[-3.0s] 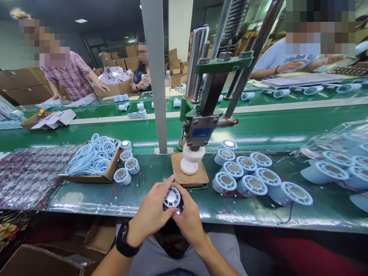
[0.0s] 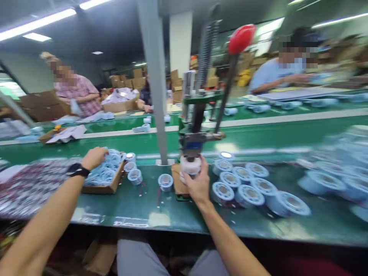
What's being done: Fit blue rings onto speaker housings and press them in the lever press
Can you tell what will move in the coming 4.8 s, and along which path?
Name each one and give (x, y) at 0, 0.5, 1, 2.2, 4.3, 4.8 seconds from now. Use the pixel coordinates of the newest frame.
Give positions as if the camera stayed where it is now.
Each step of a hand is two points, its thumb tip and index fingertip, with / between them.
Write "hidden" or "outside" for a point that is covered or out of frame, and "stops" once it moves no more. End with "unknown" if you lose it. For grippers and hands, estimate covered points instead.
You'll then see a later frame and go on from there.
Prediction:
blue speaker housing: (190, 176) (225, 159) (210, 164) stops
blue speaker housing: (166, 182) (166, 182) (166, 182) (163, 204) (188, 177) (190, 174)
blue slotted ring: (190, 172) (226, 155) (211, 162) stops
blue slotted ring: hidden (137, 179) (145, 201) (163, 203) (189, 173) (190, 171)
press lever with red knob: (229, 81) (229, 81) (229, 81) (229, 81) (230, 90) (226, 89)
left hand: (108, 150)/(108, 155) (134, 181)/(136, 180) (146, 205)/(146, 195) (161, 211)/(161, 189) (145, 173)/(150, 163) (111, 153)/(115, 152)
right hand: (183, 172)/(199, 158) (206, 159)/(199, 154) (174, 192)/(166, 184) (167, 215)/(162, 189) (237, 55)/(224, 35) (183, 174)/(196, 156)

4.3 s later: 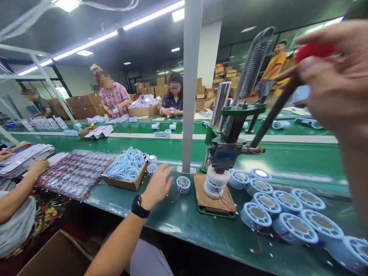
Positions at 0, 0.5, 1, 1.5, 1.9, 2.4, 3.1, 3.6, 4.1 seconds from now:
blue speaker housing: (214, 188) (216, 185) (236, 186) (294, 182) (296, 186) stops
blue speaker housing: (183, 185) (183, 185) (183, 185) (183, 185) (185, 183) (190, 214) stops
blue slotted ring: (215, 183) (216, 182) (237, 184) (295, 179) (300, 183) stops
blue slotted ring: hidden hidden (157, 172) (162, 204) (163, 203) (162, 201) (163, 202) (166, 199) (190, 212)
left hand: (168, 175)/(173, 166) (136, 152)/(139, 151) (157, 170)/(158, 165) (161, 206)/(165, 196) (166, 210)/(165, 191) (165, 201)/(166, 190) (162, 199)/(165, 199) (169, 206)/(167, 192) (189, 221)/(192, 194)
right hand: (300, 66)/(285, 46) (209, 184)/(224, 167) (231, 183)/(233, 171) (282, 166)/(290, 172) (183, 190)/(183, 176) (185, 219)/(185, 202) (186, 217)/(186, 203) (185, 218)/(189, 201) (186, 219)/(191, 196)

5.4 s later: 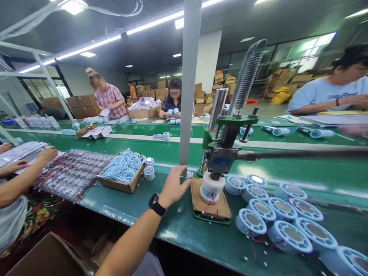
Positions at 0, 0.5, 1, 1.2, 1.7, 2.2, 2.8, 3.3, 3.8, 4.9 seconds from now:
blue speaker housing: (210, 192) (210, 192) (210, 192) (210, 186) (231, 192) (333, 228) (321, 223) stops
blue speaker housing: (149, 173) (171, 182) (180, 188) (180, 188) (180, 188) (180, 188) (175, 209) (179, 217) (179, 217) (210, 193)
blue slotted ring: (211, 188) (211, 188) (211, 188) (211, 183) (231, 190) (335, 224) (323, 221) stops
blue slotted ring: hidden hidden hidden hidden (161, 204) (160, 207) (157, 206) (178, 216) (178, 215) (211, 188)
left hand: (188, 181)/(186, 167) (171, 184)/(171, 174) unknown

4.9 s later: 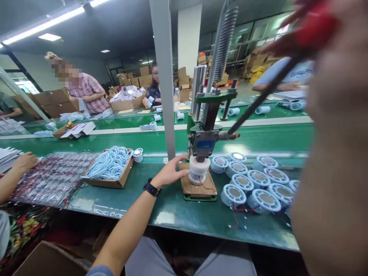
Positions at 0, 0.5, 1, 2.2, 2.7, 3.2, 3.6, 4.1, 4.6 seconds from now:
blue speaker housing: (198, 176) (197, 175) (197, 175) outside (263, 197) stops
blue speaker housing: (138, 155) (141, 158) hidden (166, 177) (166, 177) (166, 177) (166, 177) (168, 188) (170, 201)
blue slotted ring: (198, 171) (198, 171) (198, 171) outside (265, 194) stops
blue slotted ring: hidden hidden hidden hidden (149, 189) (146, 190) (145, 189) (145, 191) (156, 192)
blue slotted ring: hidden (140, 152) (151, 151) (151, 151) (151, 151) (151, 152) (145, 159) hidden hidden
left hand: (188, 171)/(188, 155) (148, 160)/(149, 160) (144, 164)/(148, 160) (136, 156)/(138, 156) (147, 195)/(150, 187) (147, 196)/(147, 194) (146, 194)/(145, 186) (146, 197)/(146, 186) (156, 199)/(155, 183)

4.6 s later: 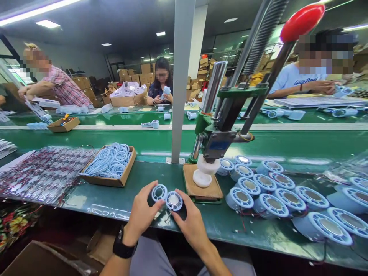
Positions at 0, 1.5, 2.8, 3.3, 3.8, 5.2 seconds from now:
blue speaker housing: (174, 202) (196, 171) (203, 179) (226, 193) (259, 214) hidden
blue slotted ring: (159, 192) (195, 167) (204, 172) (229, 190) (266, 215) hidden
left hand: (159, 200)/(159, 183) (201, 176)/(199, 161) (201, 202)/(197, 177) (161, 207)/(159, 193) (155, 203)/(156, 193) (155, 203)/(157, 194)
right hand: (175, 210)/(173, 192) outside/(274, 12) unknown

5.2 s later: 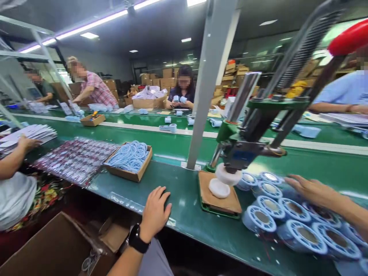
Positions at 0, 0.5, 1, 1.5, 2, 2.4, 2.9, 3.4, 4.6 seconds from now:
open cardboard box with speaker parts: (63, 247) (63, 247) (63, 247) (63, 247) outside outside outside outside outside
left hand: (168, 202)/(170, 194) (142, 191)/(144, 181) (134, 161)/(130, 154) (112, 179)/(111, 172) outside outside outside outside outside

